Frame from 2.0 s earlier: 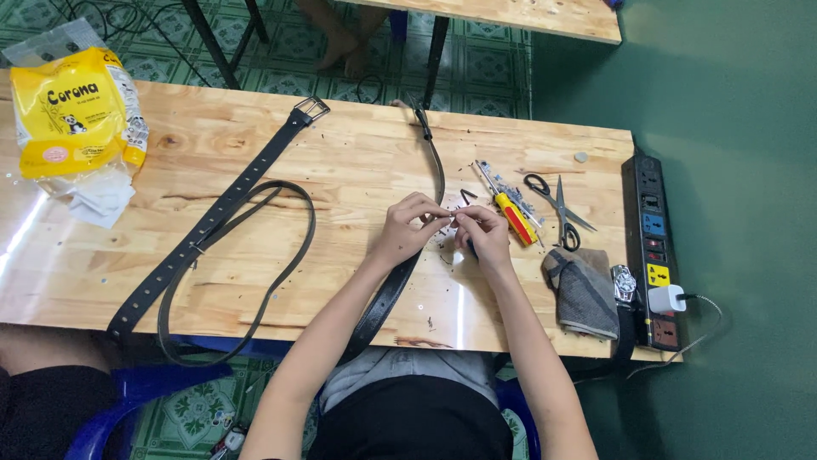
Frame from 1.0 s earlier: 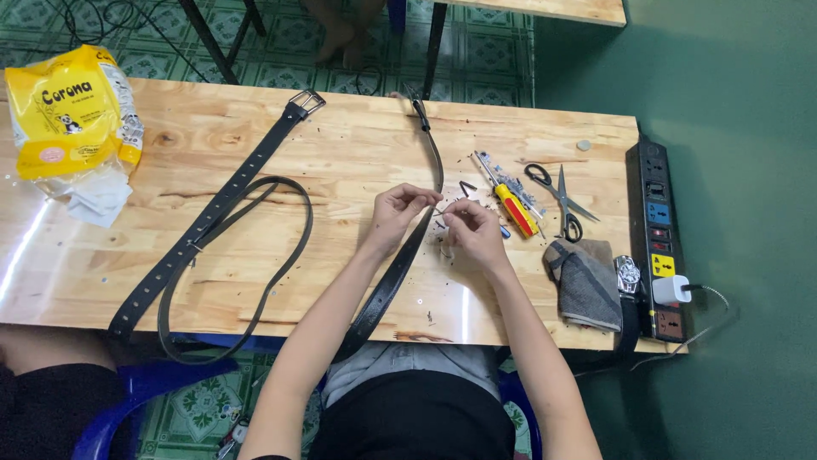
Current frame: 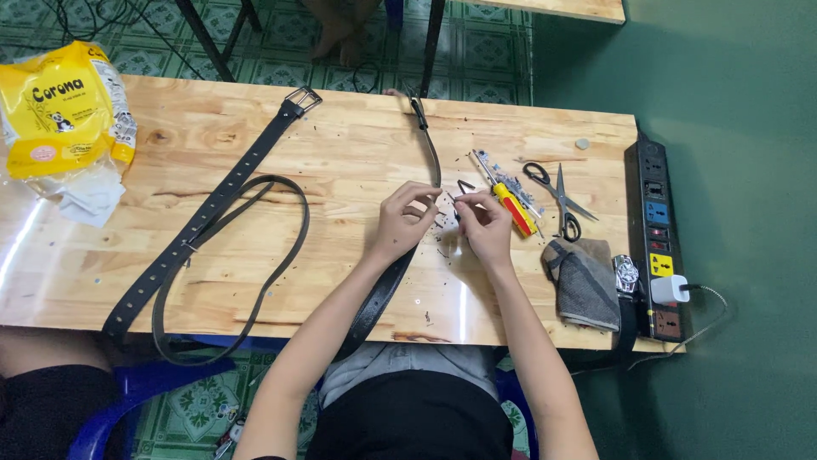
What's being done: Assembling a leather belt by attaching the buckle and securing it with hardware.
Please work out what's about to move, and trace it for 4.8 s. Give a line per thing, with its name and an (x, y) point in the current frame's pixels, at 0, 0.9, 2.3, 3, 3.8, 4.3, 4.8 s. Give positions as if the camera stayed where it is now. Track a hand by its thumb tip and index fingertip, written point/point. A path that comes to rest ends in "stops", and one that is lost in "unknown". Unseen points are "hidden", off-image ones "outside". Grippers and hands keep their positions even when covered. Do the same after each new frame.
small thin black strip: (452, 198) (438, 209) (446, 197) (445, 200) (451, 201) (450, 199) (444, 207)
left hand: (435, 205)/(443, 188) (435, 208)/(435, 209) (427, 209)/(439, 206) (438, 203)/(439, 193) (446, 210)/(437, 212) (445, 210)/(442, 202) (440, 208)/(435, 193)
right hand: (459, 204)/(457, 198) (440, 216)/(438, 208) (458, 203)/(461, 189) (457, 205)/(458, 193) (458, 205)/(460, 194) (458, 204)/(461, 192) (450, 210)/(460, 188)

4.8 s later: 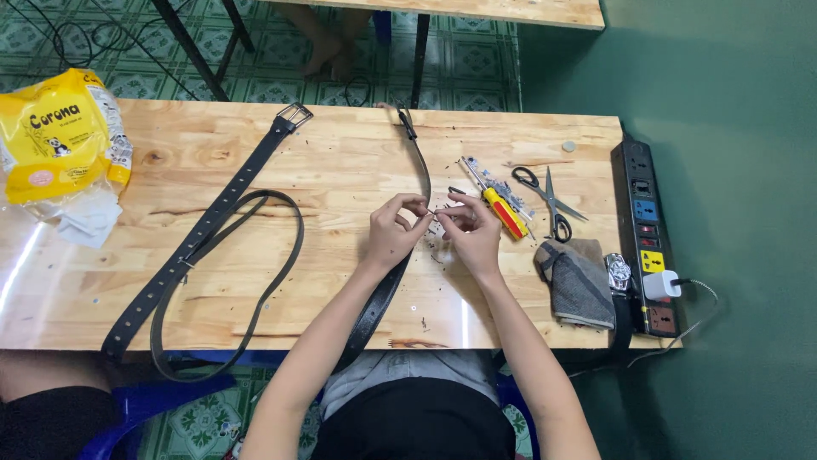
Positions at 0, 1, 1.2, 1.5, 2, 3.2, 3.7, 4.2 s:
right hand: (439, 217)/(448, 194) (433, 219)/(435, 197) (436, 218)/(437, 196) (435, 218)/(438, 198) (428, 222)/(428, 202) stops

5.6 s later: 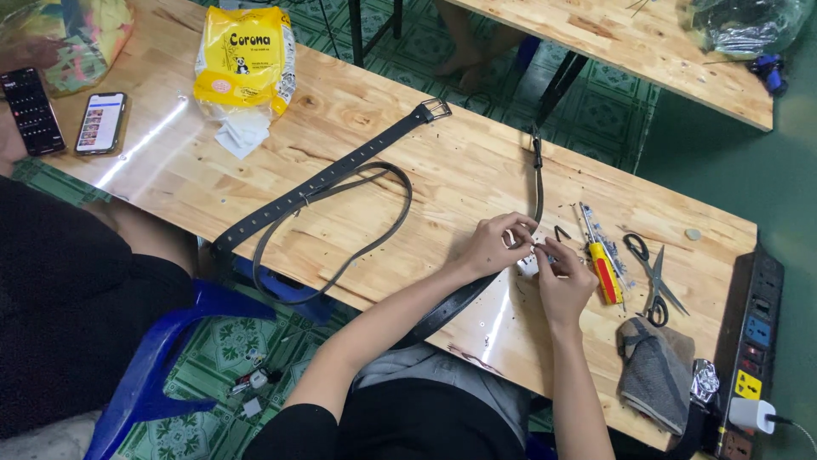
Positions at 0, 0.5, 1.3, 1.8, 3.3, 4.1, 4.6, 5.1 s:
small thin black strip: (534, 244) (541, 243) (549, 243) (555, 242) (548, 253) stops
left hand: (529, 247)/(535, 230) (539, 243)/(540, 236) (531, 233)/(544, 228) (531, 240)/(550, 234) (542, 255)/(546, 256) (545, 253)/(549, 252) (544, 259)/(547, 260) (543, 253)/(547, 253)
right hand: (539, 249)/(546, 238) (548, 249)/(553, 236) (558, 251)/(565, 239) (563, 249)/(570, 239) (553, 256)/(552, 260) stops

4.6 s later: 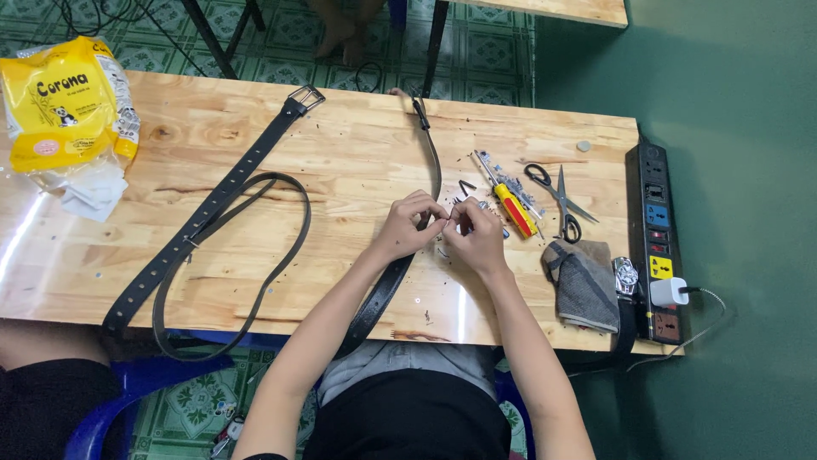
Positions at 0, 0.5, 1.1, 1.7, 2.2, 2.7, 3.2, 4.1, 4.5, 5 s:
right hand: (451, 220)/(455, 222) (452, 217)/(457, 218) (449, 213)/(450, 208) (448, 212)/(446, 204) (450, 209)/(447, 204) (452, 216)/(449, 213) (460, 204)/(455, 207) (450, 211)/(451, 210) (450, 216)/(454, 218) (456, 216)/(461, 216)

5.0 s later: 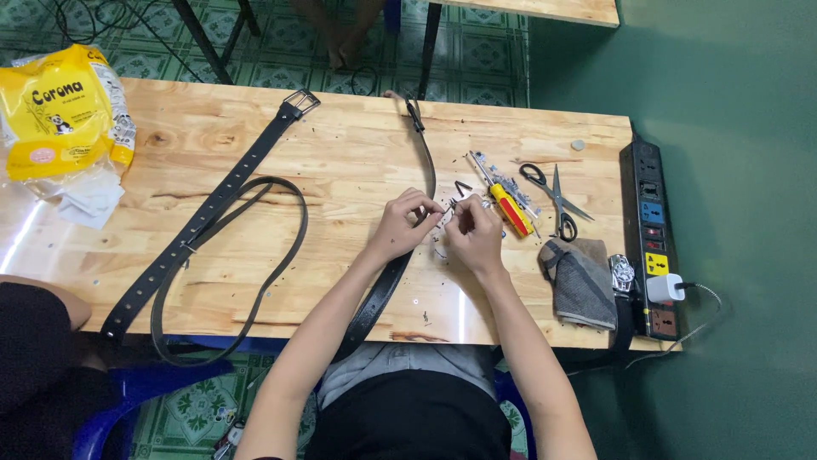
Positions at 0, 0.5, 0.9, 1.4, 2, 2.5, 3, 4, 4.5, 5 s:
left hand: (440, 214)/(441, 213) (439, 210)/(443, 208) (441, 213)/(442, 212) (443, 217)/(446, 215) (439, 213)/(444, 210) (443, 217)/(445, 215) (440, 210)/(443, 209) (437, 205)/(437, 192) (435, 203)/(436, 194) (437, 209)/(437, 202)
right hand: (452, 216)/(457, 217) (446, 212)/(448, 212) (447, 214)/(449, 217) (449, 218)/(453, 219) (449, 216)/(448, 215) (448, 218)/(450, 221) (456, 212)/(456, 215) (443, 208)/(439, 206) stops

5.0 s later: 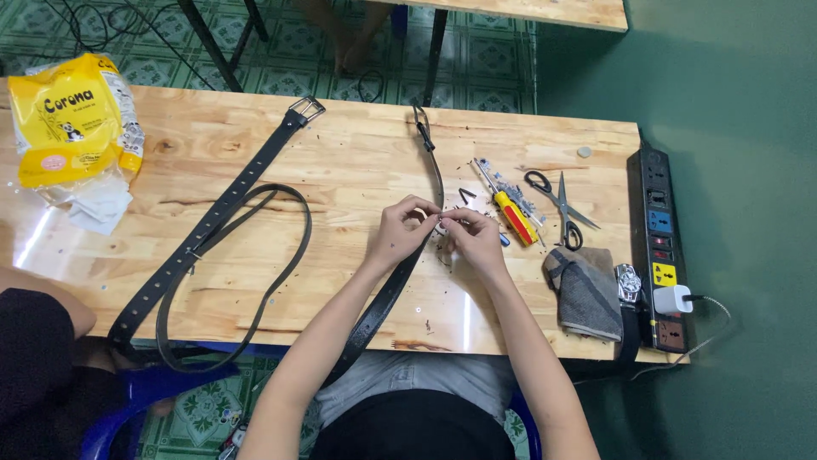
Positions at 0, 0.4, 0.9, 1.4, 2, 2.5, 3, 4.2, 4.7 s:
left hand: (439, 218)/(439, 212) (441, 218)/(443, 212) (439, 218)/(441, 215) (433, 220)/(433, 223) (429, 218)/(429, 224) (436, 216)/(437, 211) (434, 217)/(439, 203) (437, 213)/(427, 180) (437, 213)/(425, 179)

